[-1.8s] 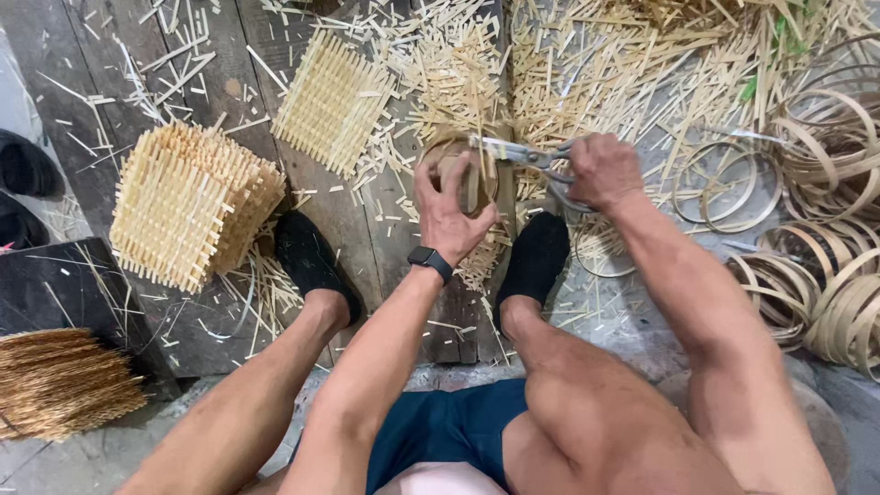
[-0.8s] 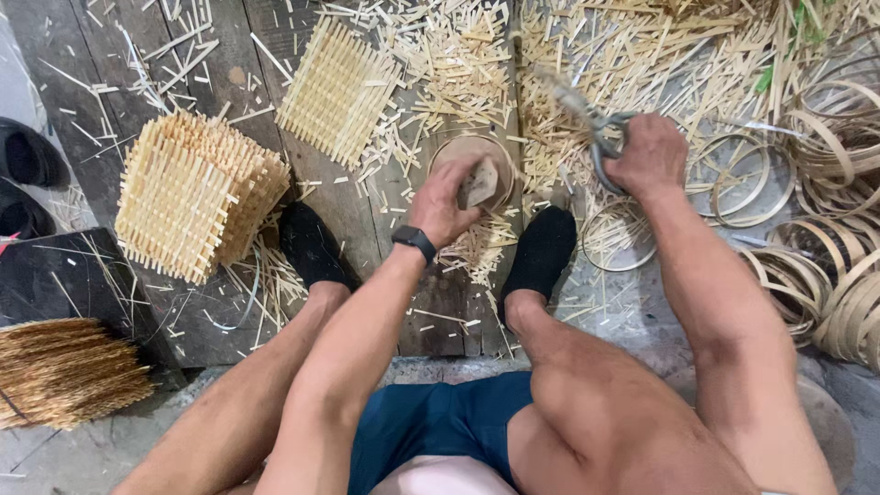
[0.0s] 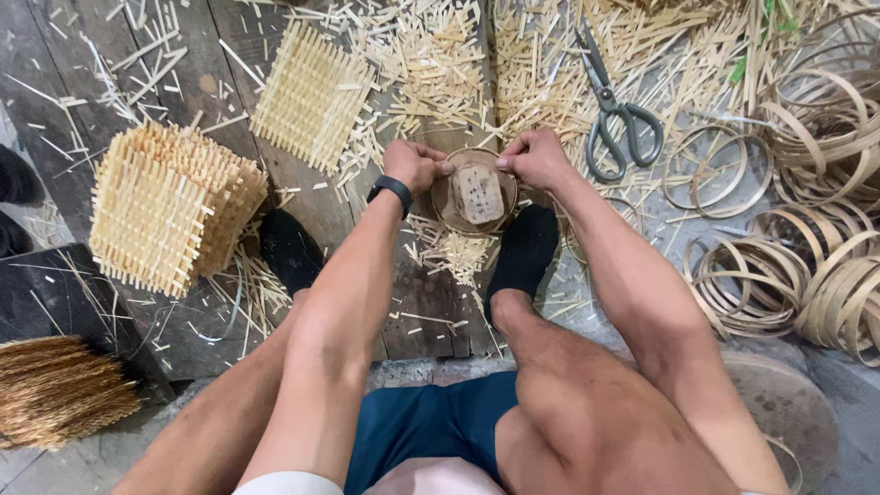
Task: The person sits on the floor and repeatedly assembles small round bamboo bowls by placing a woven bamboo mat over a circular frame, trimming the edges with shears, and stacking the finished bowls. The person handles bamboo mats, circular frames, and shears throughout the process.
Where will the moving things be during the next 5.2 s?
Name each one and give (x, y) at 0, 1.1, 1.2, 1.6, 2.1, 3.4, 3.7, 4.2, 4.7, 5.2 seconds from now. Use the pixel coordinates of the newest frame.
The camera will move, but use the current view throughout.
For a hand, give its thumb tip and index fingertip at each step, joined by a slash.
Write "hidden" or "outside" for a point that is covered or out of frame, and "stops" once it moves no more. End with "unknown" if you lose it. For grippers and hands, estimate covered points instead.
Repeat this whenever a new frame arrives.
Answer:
round wooden mold with block handle: (474, 193) (476, 178) (479, 186) (467, 174) (485, 152) (464, 122) stops
round woven bamboo bowl: (474, 191) (459, 163) (465, 166) (458, 153) (322, 31) outside outside outside outside outside
left hand: (449, 168)/(441, 160) (445, 184)/(443, 173) (459, 188)/(452, 172) (440, 140)/(441, 129) outside outside outside outside outside outside
right hand: (500, 163)/(506, 161) (515, 173)/(502, 175) (508, 173)/(498, 171) (470, 185)/(487, 167) (494, 164)/(515, 133) outside outside outside outside outside

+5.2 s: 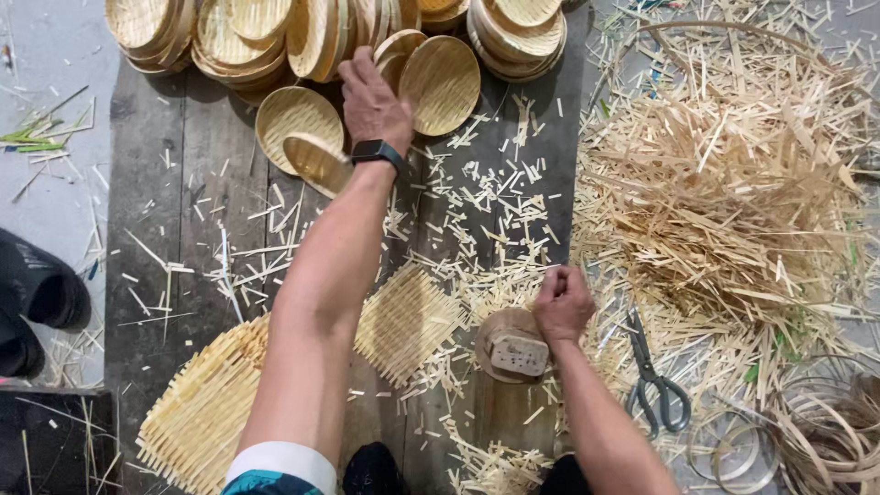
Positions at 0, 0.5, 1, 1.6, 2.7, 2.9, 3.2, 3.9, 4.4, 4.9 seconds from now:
round wooden mold with block handle: (514, 346) (514, 346) (514, 346) (485, 391) (466, 378) hidden hidden hidden hidden hidden
small bunch of woven bamboo bowls: (396, 58) (366, 14) hidden hidden hidden hidden hidden hidden hidden hidden
round woven bamboo bowl: (440, 85) outside hidden hidden hidden hidden hidden hidden hidden hidden
square woven bamboo mat: (406, 325) (406, 325) (406, 325) (406, 325) (413, 305) (471, 374) (474, 382) (493, 375) (493, 375) (485, 376)
left hand: (411, 95)/(366, 48) outside (358, 226)/(353, 203) (448, 389)/(465, 380) (372, 327)/(358, 318) (422, 367)/(410, 354) (427, 377)/(419, 368) (475, 374)/(509, 359) (466, 384)/(515, 361) (471, 379)/(512, 362)
right hand: (552, 269)/(552, 275) (548, 269)/(550, 274) (513, 281)/(522, 271) (498, 376)/(490, 349) (528, 374)/(517, 377) (512, 370)/(503, 369) (500, 385)/(510, 380) (509, 431)/(522, 422) (505, 423)/(521, 408) (503, 421)/(515, 407)

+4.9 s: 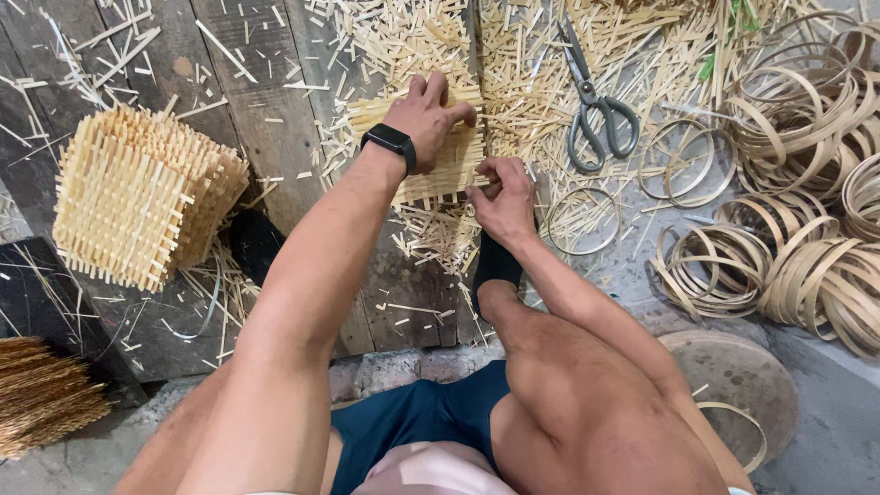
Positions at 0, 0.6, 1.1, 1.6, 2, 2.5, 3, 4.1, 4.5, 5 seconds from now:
square woven bamboo mat: (418, 147) (422, 144) (422, 159) (415, 156) (412, 157) (412, 151) (394, 147) (399, 180) stops
curved bamboo rim strip: (734, 433) (734, 433) (734, 433) (734, 433) (734, 433) (734, 433) (734, 433) (562, 332) (502, 376) (435, 290)
left hand: (426, 154)/(469, 122) (432, 149)/(469, 117) (398, 171)/(362, 124) (378, 170)/(369, 163) (374, 172)/(349, 159) (413, 201)/(408, 200) (404, 199)/(399, 197) (530, 274)/(535, 262) (378, 219)/(444, 290) (328, 190)/(356, 206)
right hand: (471, 190)/(481, 172) (464, 187)/(474, 169) (460, 160)/(467, 152) (452, 161)/(464, 152) (449, 161)/(467, 149) (453, 156)/(471, 143) (486, 142)/(505, 128) (578, 287)/(577, 267) (448, 313)/(426, 314) (505, 200)/(471, 214)

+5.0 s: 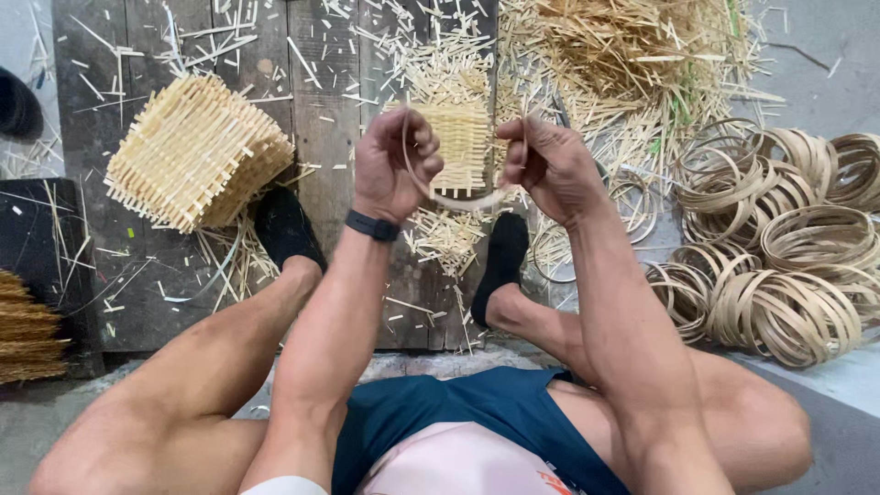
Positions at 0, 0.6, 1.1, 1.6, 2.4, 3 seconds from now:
curved bamboo rim strip: (465, 193) (459, 225) (449, 208) (427, 142) (422, 136) (422, 134)
left hand: (398, 102)/(414, 120) (440, 136)/(423, 153) (417, 114)/(411, 134) (388, 135)/(383, 128) (381, 135)/(373, 128) (382, 131)/(373, 122)
right hand: (533, 112)/(503, 131) (485, 130)/(508, 157) (488, 122)/(487, 151) (463, 140)/(467, 136) stops

